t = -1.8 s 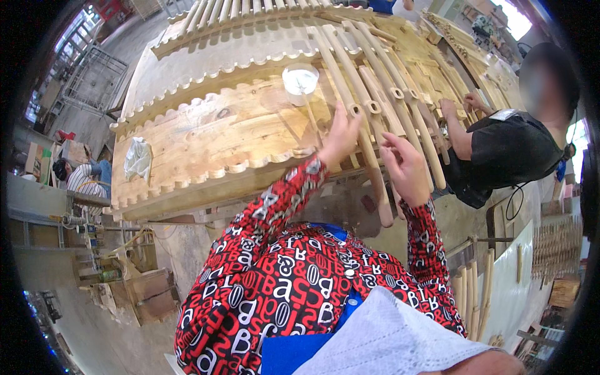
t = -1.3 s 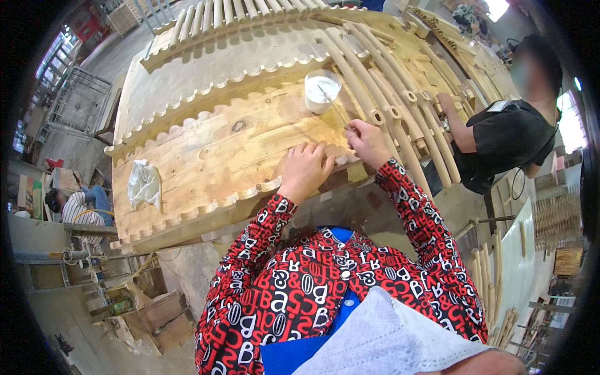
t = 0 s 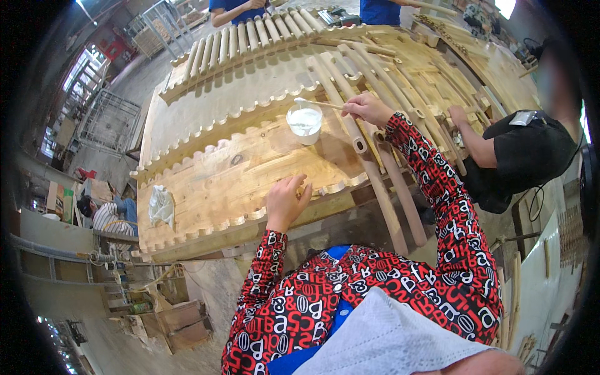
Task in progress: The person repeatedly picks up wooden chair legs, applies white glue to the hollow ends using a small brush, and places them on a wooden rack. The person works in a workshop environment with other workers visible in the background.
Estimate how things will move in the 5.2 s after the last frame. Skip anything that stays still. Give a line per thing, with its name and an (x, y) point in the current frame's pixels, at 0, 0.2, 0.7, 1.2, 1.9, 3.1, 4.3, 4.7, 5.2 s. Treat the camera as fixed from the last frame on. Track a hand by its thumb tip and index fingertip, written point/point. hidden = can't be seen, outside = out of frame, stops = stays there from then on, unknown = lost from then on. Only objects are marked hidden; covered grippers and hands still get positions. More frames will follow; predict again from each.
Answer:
thin wooden glue brush: (323, 104) (324, 109) (434, 118) (428, 115) (428, 118) (429, 106) (330, 103) (321, 104) (423, 125)
left hand: (309, 185)/(303, 178) (309, 185)/(304, 176) (302, 185)/(298, 179) (294, 185)/(291, 179) (291, 184)/(289, 180) (307, 186)/(302, 182) (311, 186)/(307, 183) (310, 185)/(306, 182) (305, 184)/(303, 181)
right hand: (342, 109)/(342, 116) (341, 111)/(343, 117) (443, 122)/(441, 124) (440, 118)/(440, 114) (438, 119)/(437, 116) (435, 92)/(435, 94) (346, 110)/(349, 110) (339, 110)/(341, 117) (439, 131)/(438, 133)

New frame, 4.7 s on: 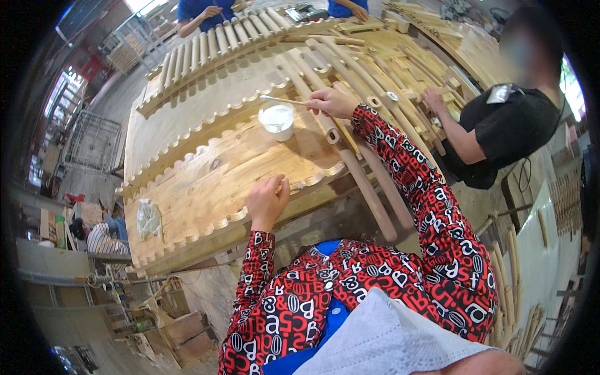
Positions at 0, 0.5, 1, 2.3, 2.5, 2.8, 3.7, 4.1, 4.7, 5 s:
thin wooden glue brush: (288, 101) (393, 108) (389, 99) (378, 98) (386, 102) (387, 97) (320, 83) (290, 108) (297, 103) (292, 106)
right hand: (307, 104)/(310, 111) (411, 112)/(410, 114) (406, 102)/(405, 99) (399, 99)/(398, 96) (405, 100)/(404, 98) (404, 92)/(401, 90) (343, 72)/(344, 71) (305, 96)/(308, 94) (315, 109)/(318, 114) (313, 111)/(314, 117)

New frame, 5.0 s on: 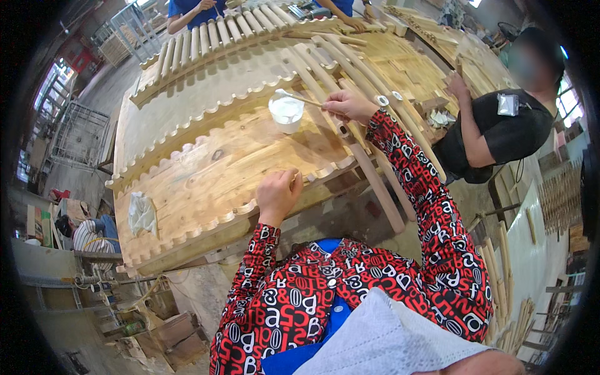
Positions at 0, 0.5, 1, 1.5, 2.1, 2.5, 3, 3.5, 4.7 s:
thin wooden glue brush: (303, 99) (380, 118) (376, 115) (370, 119) (371, 121) (374, 117) (373, 115) (373, 113) (306, 99)
left hand: (299, 175)/(296, 173) (297, 174)/(293, 172) (290, 176)/(287, 172) (288, 176)/(286, 171) (288, 175)/(285, 170) (291, 175)/(286, 171) (295, 174)/(290, 170) (300, 175)/(296, 172) (370, 181)/(368, 176)
right hand: (324, 105)/(324, 112) (399, 116)/(398, 117) (397, 118)/(396, 115) (390, 116)/(388, 113) (390, 117)/(389, 113) (395, 113)/(396, 111) (353, 99)/(355, 102) (386, 103)/(387, 102) (326, 101)/(328, 106)

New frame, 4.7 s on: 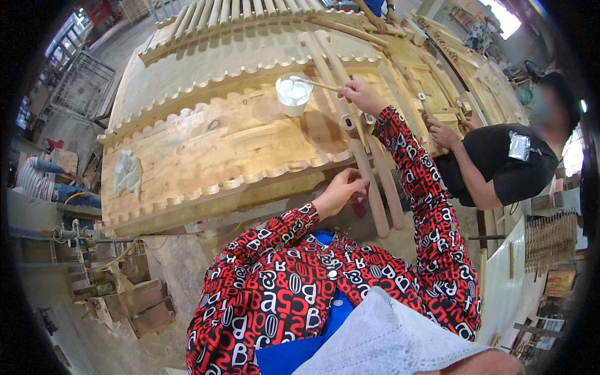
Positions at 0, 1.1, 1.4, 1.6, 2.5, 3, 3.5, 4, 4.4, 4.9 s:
thin wooden glue brush: (317, 84) (369, 119) (366, 118) (363, 118) (362, 123) (363, 113) (343, 106) (319, 99) (304, 112) (304, 112)
long curved wooden chair leg: (371, 131) (371, 131) (371, 131) (371, 131) (371, 131) (371, 131) (371, 131) (371, 131) (371, 131) (377, 118)
left hand: (367, 180)/(366, 174) (352, 179)/(351, 174) (283, 151)/(279, 148) (276, 151)/(272, 150) (275, 150)/(271, 151) (276, 151)/(273, 152) (284, 150)/(281, 149) (293, 161)/(292, 147) (295, 163)/(294, 149) (295, 165)/(295, 153)
right hand: (337, 90)/(338, 95) (388, 124)/(388, 129) (386, 122)/(386, 118) (384, 122)/(381, 117) (383, 123)/(380, 119) (384, 106)/(383, 105) (349, 102)/(350, 103) (341, 129)/(336, 114) (336, 144)/(345, 126) (363, 197)/(375, 189)

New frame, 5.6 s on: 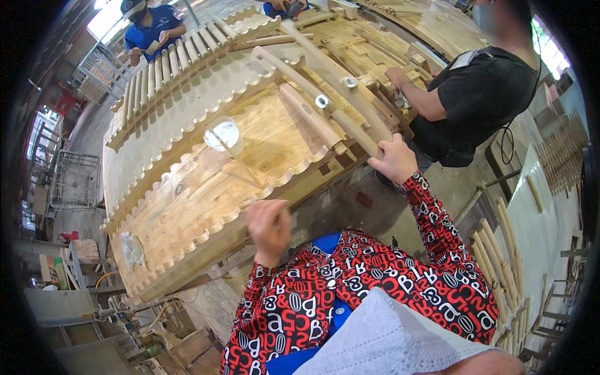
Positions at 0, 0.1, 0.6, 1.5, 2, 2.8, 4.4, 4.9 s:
long curved wooden chair leg: (323, 103) (324, 103) (193, 130) stops
long curved wooden chair leg: (352, 85) (355, 88) (354, 90) (391, 77) stops
short thick wooden rail: (311, 115) (311, 115) (309, 118) (372, 76) (167, 81) stops
short thick wooden rail: hidden hidden hidden hidden hidden (501, 229) (133, 94) (155, 67)
left hand: (282, 207)/(282, 202) (321, 205)/(322, 199) (315, 119)/(298, 110) (390, 158)/(386, 139) (339, 228)/(343, 219) (353, 231)/(358, 222) (151, 120)/(162, 117) (137, 121)/(145, 122)
right hand: (373, 159)/(381, 150) (374, 154)/(377, 150) (378, 155)/(371, 147) (399, 100)/(393, 111) (417, 150)/(412, 171) (456, 233)/(457, 229) (162, 101)/(168, 102) (188, 91)/(190, 94)

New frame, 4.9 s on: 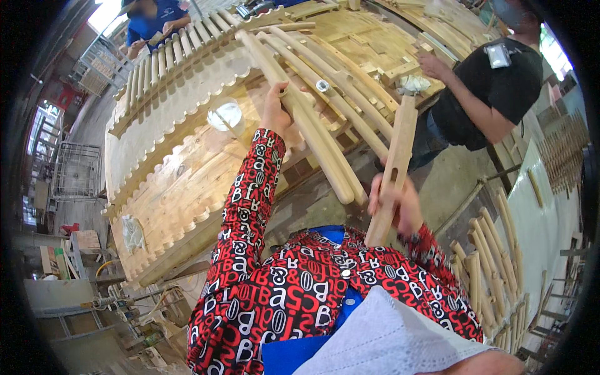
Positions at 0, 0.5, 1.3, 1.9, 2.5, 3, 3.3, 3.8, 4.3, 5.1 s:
long curved wooden chair leg: (292, 101) (279, 101) (286, 100) (287, 104) (288, 104) (299, 110) (299, 110) (265, 105) (277, 91) (194, 93)
long curved wooden chair leg: (306, 105) (294, 95) (303, 88) (303, 92) (308, 91) (308, 91) (308, 91) (282, 89) (289, 81) (188, 75)
short thick wooden rail: (394, 171) (345, 137) (340, 125) (363, 159) (356, 67) (312, 137) stops
left hand: (286, 81)/(295, 84) (298, 162)/(292, 147) (327, 160)/(327, 159) (336, 168)/(336, 164) (331, 173)/(332, 168) (346, 206)/(349, 209) (357, 169)/(364, 175) (323, 131)/(316, 131) (332, 115)/(329, 113) (303, 183)/(310, 191)
right hand: (387, 187)/(382, 162) (344, 188)/(342, 169) (362, 174)/(368, 150) (368, 169)/(374, 150) (355, 81)/(357, 71) (418, 192)/(417, 189) (416, 210)/(419, 204) (335, 140)/(339, 120) (344, 122)/(339, 94) (416, 221)/(419, 210)

